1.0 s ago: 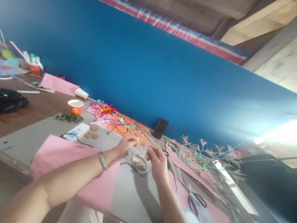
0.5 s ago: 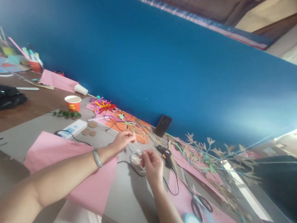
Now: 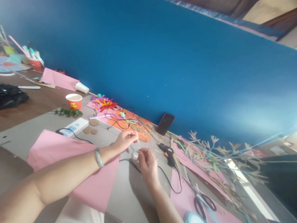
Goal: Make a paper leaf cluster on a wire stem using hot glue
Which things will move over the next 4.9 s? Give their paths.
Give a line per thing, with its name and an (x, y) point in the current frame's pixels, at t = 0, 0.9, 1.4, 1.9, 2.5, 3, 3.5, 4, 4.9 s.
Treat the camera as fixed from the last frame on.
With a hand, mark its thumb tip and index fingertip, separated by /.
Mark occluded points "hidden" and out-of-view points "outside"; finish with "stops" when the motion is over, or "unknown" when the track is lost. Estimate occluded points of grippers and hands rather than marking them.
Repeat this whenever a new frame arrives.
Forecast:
left hand: (138, 137)/(137, 141) (139, 138)/(138, 142) (139, 139)/(139, 142) (139, 143)/(139, 142) (140, 144)/(139, 143) (140, 144)/(139, 142) (139, 144)/(138, 143) (139, 144)/(138, 142) (139, 140)/(140, 144)

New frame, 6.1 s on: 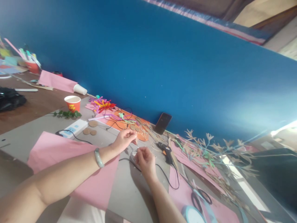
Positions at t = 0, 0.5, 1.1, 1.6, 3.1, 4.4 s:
left hand: (139, 134)/(137, 137) (139, 135)/(137, 137) (139, 138)/(138, 140) (140, 141)/(139, 143) (140, 145)/(141, 144) (140, 139)/(139, 143)

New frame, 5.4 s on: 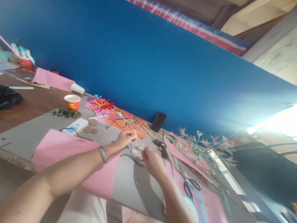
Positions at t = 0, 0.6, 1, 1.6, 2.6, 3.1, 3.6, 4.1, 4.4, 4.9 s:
black hot glue gun: (161, 147) (161, 147) (161, 147) (161, 147) (164, 146) (165, 158) (157, 156) (151, 152) stops
thin wire stem with beige paper leaf: (135, 135) (137, 138) (137, 139) (137, 138) (137, 139) stops
right hand: (144, 154)/(143, 156) (148, 165)/(145, 167) (181, 165)/(181, 167) (192, 176)/(189, 175) (163, 149)/(165, 153) (162, 166)/(161, 169) (153, 159)/(157, 171) (149, 155)/(153, 170) stops

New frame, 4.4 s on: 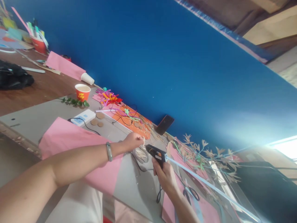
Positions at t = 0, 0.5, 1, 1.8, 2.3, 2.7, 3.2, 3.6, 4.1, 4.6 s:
black hot glue gun: (157, 155) (157, 155) (157, 156) (156, 157) (163, 163) (165, 164) stops
thin wire stem with beige paper leaf: (144, 141) (144, 141) (144, 141) (144, 140) (143, 139) (143, 138) (143, 140) (140, 129) (138, 126) (137, 125)
left hand: (142, 142)/(140, 145) (142, 142)/(140, 145) (143, 142)/(140, 145) (143, 141)/(141, 145) (143, 140)/(143, 143) (142, 140)/(143, 143) (142, 141)/(141, 144) (139, 130)/(139, 133) (137, 127)/(136, 130) (136, 125)/(135, 128)
right hand: (153, 158)/(155, 173) (153, 158)/(155, 174) (153, 158)/(155, 174) (152, 160)/(155, 176) (165, 161)/(169, 169) (143, 176)/(141, 178) (144, 172)/(141, 173) (146, 175)/(142, 175) (143, 156)/(141, 156) (133, 136)/(132, 137)

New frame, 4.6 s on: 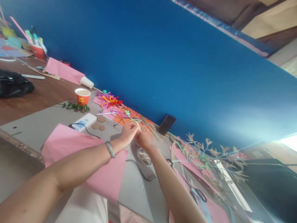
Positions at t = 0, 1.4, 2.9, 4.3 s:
thin wire stem with beige paper leaf: (139, 126) (140, 130) (145, 138) (145, 138)
left hand: (138, 127)/(137, 131) (139, 130)/(137, 133) (145, 137)/(145, 141) (145, 139)/(144, 142)
right hand: (135, 138)/(134, 139) (149, 134)/(149, 134) (146, 145)/(145, 147) (146, 145)/(144, 148)

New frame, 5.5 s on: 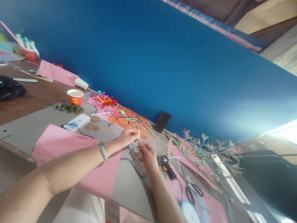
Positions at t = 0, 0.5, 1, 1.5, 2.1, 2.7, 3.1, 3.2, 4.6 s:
thin wire stem with beige paper leaf: (139, 135) (138, 135) (138, 135) (139, 135) (139, 135) (140, 136) (140, 136) (140, 136) (145, 135)
left hand: (139, 136)/(139, 139) (138, 136)/(138, 139) (138, 136)/(138, 139) (139, 137)/(138, 140) (139, 137)/(139, 140) (139, 137)/(139, 140) (139, 136)/(140, 139) (139, 136)/(140, 139) (143, 141)/(143, 142)

